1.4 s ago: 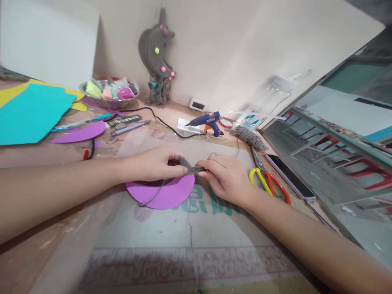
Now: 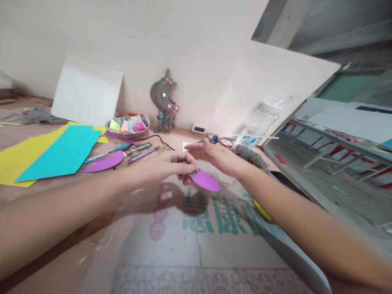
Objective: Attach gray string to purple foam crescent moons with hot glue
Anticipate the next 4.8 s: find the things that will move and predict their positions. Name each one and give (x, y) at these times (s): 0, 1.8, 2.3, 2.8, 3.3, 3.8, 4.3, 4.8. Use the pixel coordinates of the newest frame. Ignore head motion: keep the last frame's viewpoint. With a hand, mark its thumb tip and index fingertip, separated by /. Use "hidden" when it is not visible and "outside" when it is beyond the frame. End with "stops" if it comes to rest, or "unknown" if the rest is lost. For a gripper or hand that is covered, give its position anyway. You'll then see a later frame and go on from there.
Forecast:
purple foam crescent with string-wrapped tip: (206, 181) (203, 213) (204, 213) (207, 201) (212, 198) (207, 205) (209, 199) (200, 203)
gray string: hidden (222, 191) (222, 191) (222, 191) (215, 187) (207, 184) (207, 187) (227, 183)
left hand: (197, 168)/(194, 172) (191, 186)/(189, 187) (191, 185)/(187, 186) (190, 182)/(187, 183) (191, 181)/(188, 182) (191, 179)/(183, 182) (191, 179)/(188, 180) (188, 177)/(188, 175)

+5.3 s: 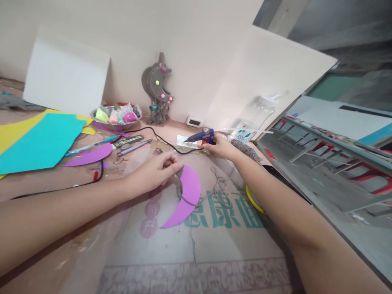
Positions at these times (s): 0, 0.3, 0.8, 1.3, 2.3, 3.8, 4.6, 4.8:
purple foam crescent with string-wrapped tip: (190, 196) (184, 194) (183, 194) (182, 196) (182, 198) stops
blue hot glue gun: (204, 136) (209, 132) (225, 159) (217, 177) (213, 181) (214, 180) (216, 176) (217, 175)
right hand: (203, 146)/(206, 140) (207, 142)/(209, 142) (216, 169)/(215, 169) (207, 184)/(208, 188) (203, 187)/(209, 189) (204, 184)/(209, 184) (205, 181)/(212, 181) (206, 180)/(213, 180)

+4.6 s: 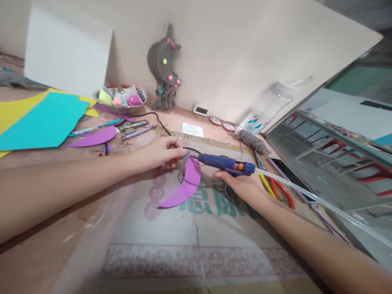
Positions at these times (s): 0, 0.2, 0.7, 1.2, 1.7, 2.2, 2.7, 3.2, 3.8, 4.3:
blue hot glue gun: (226, 165) (227, 164) (226, 162) (226, 165) (226, 167) (225, 166) (225, 163) (257, 130) (210, 123) (208, 125)

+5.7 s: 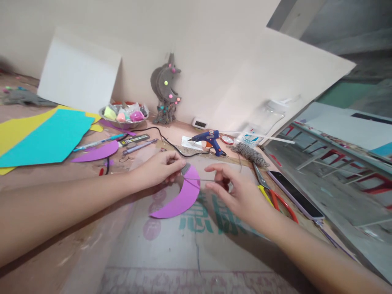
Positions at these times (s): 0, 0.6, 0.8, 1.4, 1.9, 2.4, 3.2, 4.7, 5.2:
purple foam crescent with string-wrapped tip: (186, 198) (184, 205) (184, 205) (182, 213) (181, 216) (183, 216) (171, 208) (178, 207) (180, 204)
gray string: (207, 181) (203, 182) (201, 184) (199, 178) (200, 178) (202, 178) (195, 186) (205, 179) (202, 178)
left hand: (188, 161)/(179, 170) (189, 170)/(180, 175) (189, 170)/(180, 176) (191, 175)/(181, 180) (192, 179)/(182, 183) (193, 178)/(184, 183) (192, 177)/(183, 181) (193, 175)/(181, 182) (193, 180)/(184, 185)
right hand: (207, 183)/(206, 175) (205, 177)/(202, 162) (200, 184)/(197, 169) (204, 176)/(201, 178) (203, 175)/(202, 179) (206, 172)/(202, 172) (196, 188)/(196, 189) (212, 171)/(209, 175) (200, 181)/(202, 191)

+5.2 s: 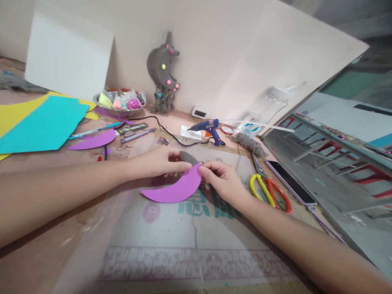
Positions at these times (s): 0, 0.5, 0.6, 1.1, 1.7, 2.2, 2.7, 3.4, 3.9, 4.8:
purple foam crescent with string-wrapped tip: (179, 190) (178, 186) (178, 186) (180, 184) (179, 190) (176, 191) (172, 193) (176, 196) (176, 200) (181, 196)
gray string: (201, 165) (201, 166) (201, 166) (202, 164) (199, 168) (199, 166) (197, 171) (196, 172) (194, 175) (197, 171)
left hand: (192, 167)/(183, 172) (191, 159)/(180, 169) (190, 151)/(180, 167) (187, 153)/(182, 158) (192, 157)/(186, 157) (191, 163)/(182, 170) (190, 168)/(183, 175) (191, 171)/(184, 175) (190, 168)/(189, 169) (192, 167)/(181, 171)
right hand: (198, 168)/(200, 177) (198, 169)/(200, 178) (198, 169)/(200, 178) (200, 167)/(202, 176) (197, 172)/(201, 181) (201, 167)/(198, 163) (198, 169)/(197, 173) (196, 172)/(194, 175) (195, 174)/(194, 177) (197, 170)/(196, 172)

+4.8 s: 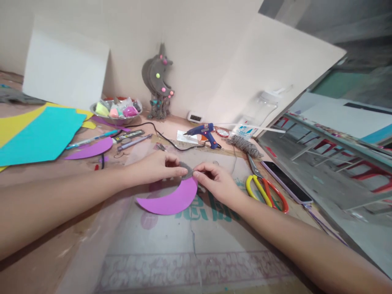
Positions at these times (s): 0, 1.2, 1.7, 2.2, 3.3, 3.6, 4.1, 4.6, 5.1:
purple foam crescent with string-wrapped tip: (178, 201) (182, 197) (181, 192) (207, 158) (204, 153) (204, 152) (203, 153) (203, 156) (196, 151)
blue hot glue gun: (203, 131) (203, 131) (203, 131) (203, 131) (203, 131) (203, 131) (205, 130) (210, 126) (231, 163)
gray string: (194, 175) (196, 171) (201, 165) (218, 179) (219, 168) stops
left hand: (188, 172)/(177, 176) (187, 159)/(183, 171) (186, 163)/(181, 167) (175, 141)/(177, 150) (183, 156)/(176, 164) (182, 153)/(176, 164) (183, 153)/(176, 164) (183, 154)/(175, 165) (180, 150)/(173, 161)
right hand: (192, 174)/(192, 177) (196, 170)/(196, 175) (204, 164)/(200, 160) (216, 162)/(221, 164) (221, 153)/(219, 155) (228, 149)/(226, 142) (206, 140)/(208, 138) (205, 132)/(205, 134) (220, 171)/(219, 177)

